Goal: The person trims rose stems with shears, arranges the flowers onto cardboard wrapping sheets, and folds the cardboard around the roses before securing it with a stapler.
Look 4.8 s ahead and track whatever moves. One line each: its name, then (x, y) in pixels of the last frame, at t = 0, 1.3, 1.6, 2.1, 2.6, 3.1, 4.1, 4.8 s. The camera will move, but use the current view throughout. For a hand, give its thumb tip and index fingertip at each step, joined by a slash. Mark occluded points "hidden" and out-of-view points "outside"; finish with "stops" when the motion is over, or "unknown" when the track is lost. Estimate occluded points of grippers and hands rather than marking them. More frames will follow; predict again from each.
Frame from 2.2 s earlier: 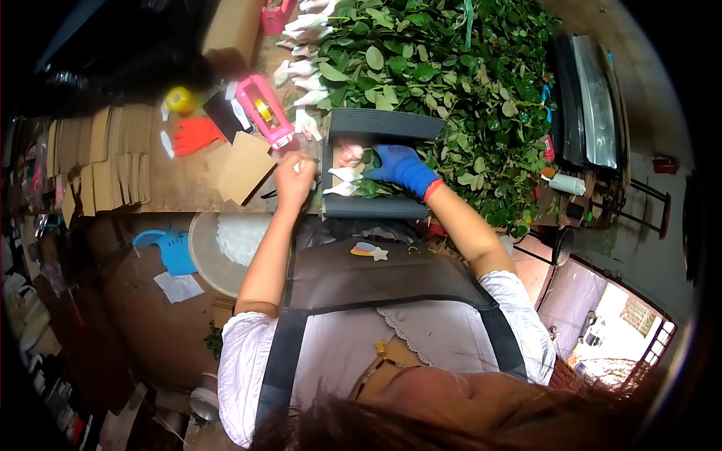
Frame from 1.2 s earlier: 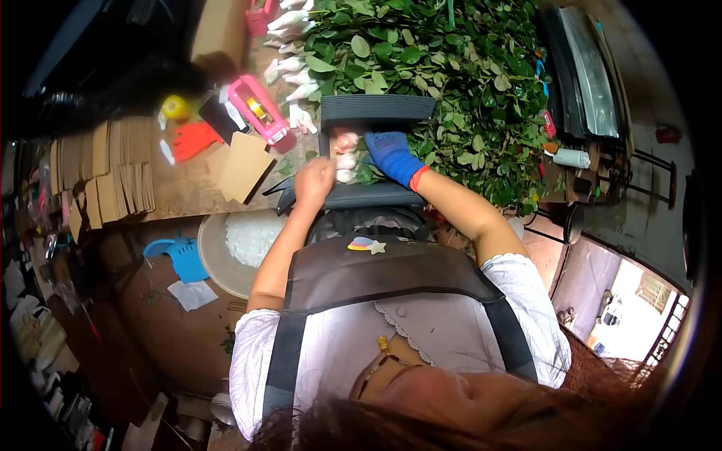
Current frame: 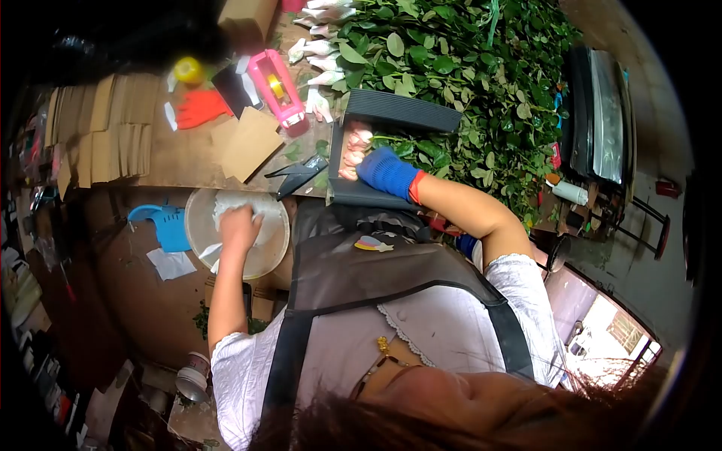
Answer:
left hand: (261, 217)/(250, 215) (355, 163)/(346, 135) (355, 163)/(344, 136) (359, 154)/(351, 141) (357, 152)/(340, 124) (362, 144)/(348, 128) (358, 147)/(351, 132) (339, 135)/(332, 124)
right hand: (365, 175)/(369, 174) (374, 152)/(381, 149) (366, 155)/(374, 150) (374, 156)/(381, 135) (376, 145)/(382, 142) (373, 150)/(374, 140) (350, 143)/(359, 135) (375, 159)/(380, 148)

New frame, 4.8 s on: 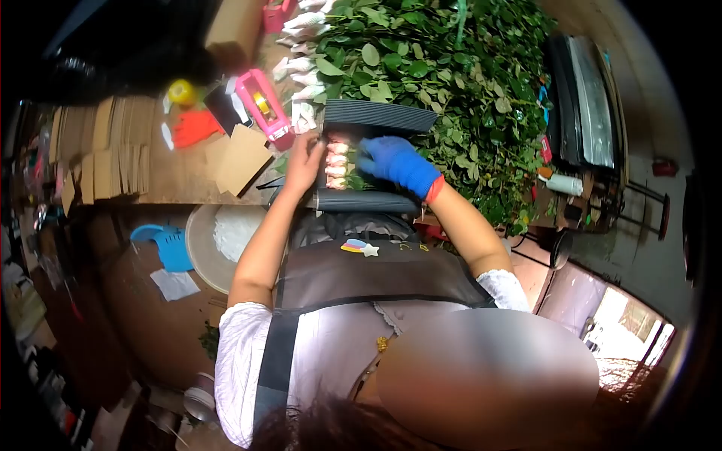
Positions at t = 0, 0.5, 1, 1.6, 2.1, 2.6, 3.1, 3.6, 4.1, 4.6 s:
dark grey corrugated sheet: hidden (100, 35) hidden (396, 90) (377, 97) (379, 87) (370, 96) (370, 97) (376, 104) (376, 104)
small brown cardboard piece: (243, 160) (243, 160) (243, 160) (243, 160) (243, 160) (243, 160) (238, 161) (317, 162) (345, 159) (348, 161)
row of pink roses: (340, 165) (339, 161) (338, 164) (342, 184) hidden hidden hidden hidden hidden hidden
left hand: (323, 145)/(316, 135) (261, 145)/(261, 140) unknown
right hand: (358, 165)/(363, 155) (335, 188)/(338, 172) (351, 189)/(344, 169) (410, 163)/(410, 166) (368, 188)/(359, 179) (352, 134)/(355, 113) (257, 165)/(243, 158) (334, 167)/(334, 159) (360, 165)/(369, 175) (438, 122)/(447, 98)

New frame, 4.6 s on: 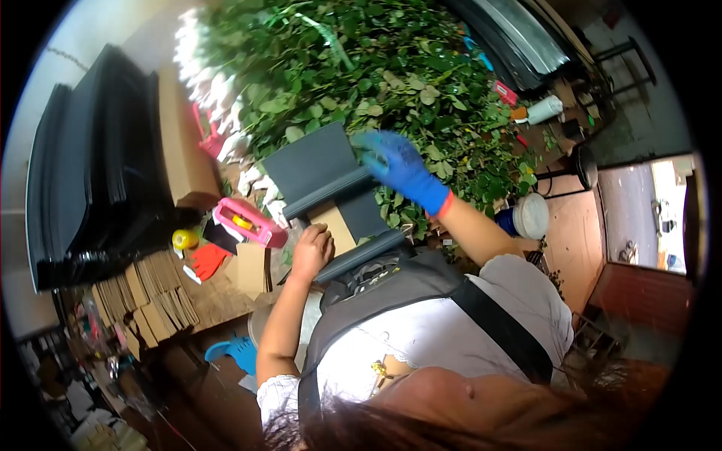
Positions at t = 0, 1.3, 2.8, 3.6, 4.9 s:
long-stemmed rose: hidden (326, 135) (355, 173) (367, 232) (367, 236)
long-stemmed rose: hidden hidden (319, 111) (335, 105) (364, 223)
left hand: (329, 240)/(328, 234) (328, 239)/(329, 230) (334, 250)/(322, 227) (337, 252)/(335, 242) (335, 241)/(331, 233)
right hand: (365, 163)/(356, 139) (381, 128)/(369, 117) (460, 141)/(451, 133) (374, 110)/(367, 91) (392, 119)/(383, 108)

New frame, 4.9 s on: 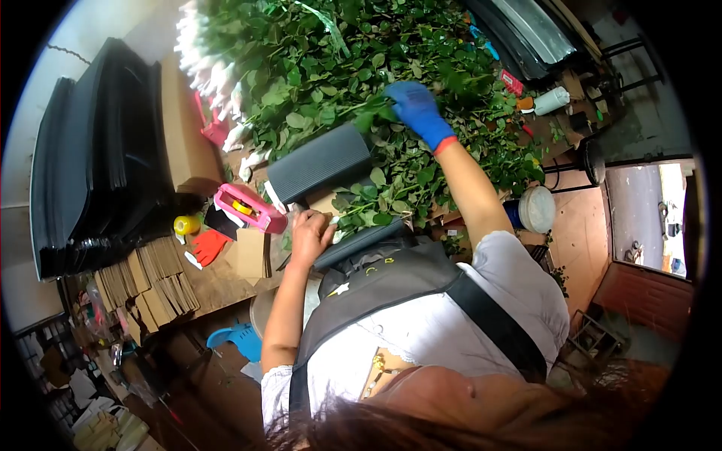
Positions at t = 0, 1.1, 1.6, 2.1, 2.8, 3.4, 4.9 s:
long-stemmed rose: (361, 116) (364, 199) stops
long-stemmed rose: hidden (340, 108) (331, 71) (337, 112) (359, 191) hidden hidden
long-stemmed rose: hidden hidden hidden hidden (342, 109) (342, 141) (320, 197)
left hand: (333, 227)/(329, 219) (335, 227)/(324, 207) (336, 226)/(329, 206) (330, 215)/(327, 208) (330, 214)/(316, 198) (330, 214)/(314, 197) (297, 213)/(305, 219)
right hand: (393, 104)/(383, 93) (390, 104)/(384, 101) (384, 49)/(373, 37) (440, 75)/(417, 61) (405, 103)/(390, 89) (434, 101)/(420, 91) (336, 196)/(346, 189)

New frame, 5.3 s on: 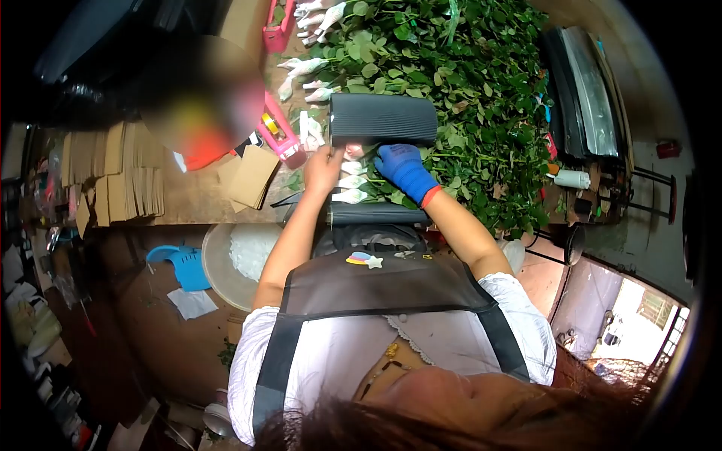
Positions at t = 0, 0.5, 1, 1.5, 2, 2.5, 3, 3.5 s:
long-stemmed rose: (375, 196) (375, 196) (375, 196) (375, 196) (361, 194) stops
long-stemmed rose: (370, 182) (370, 182) (370, 182) (360, 181) (355, 179) stops
white foam bud sleeves: (334, 156) (304, 160) (306, 170) (308, 184) (330, 193) (297, 209) hidden hidden
left hand: (341, 149)/(333, 157) (317, 160)/(311, 167) (295, 155)/(299, 165) (299, 167)/(304, 176) (344, 190)/(337, 197) (283, 211)/(288, 213) (350, 192)/(329, 159) (353, 202)/(339, 156)
right hand: (373, 160)/(383, 159) (374, 165)/(384, 160) (373, 172)/(382, 160) (379, 173)/(381, 162) (371, 198)/(374, 190) (374, 195)/(377, 191) (368, 194)/(370, 191) (365, 186)/(365, 179)

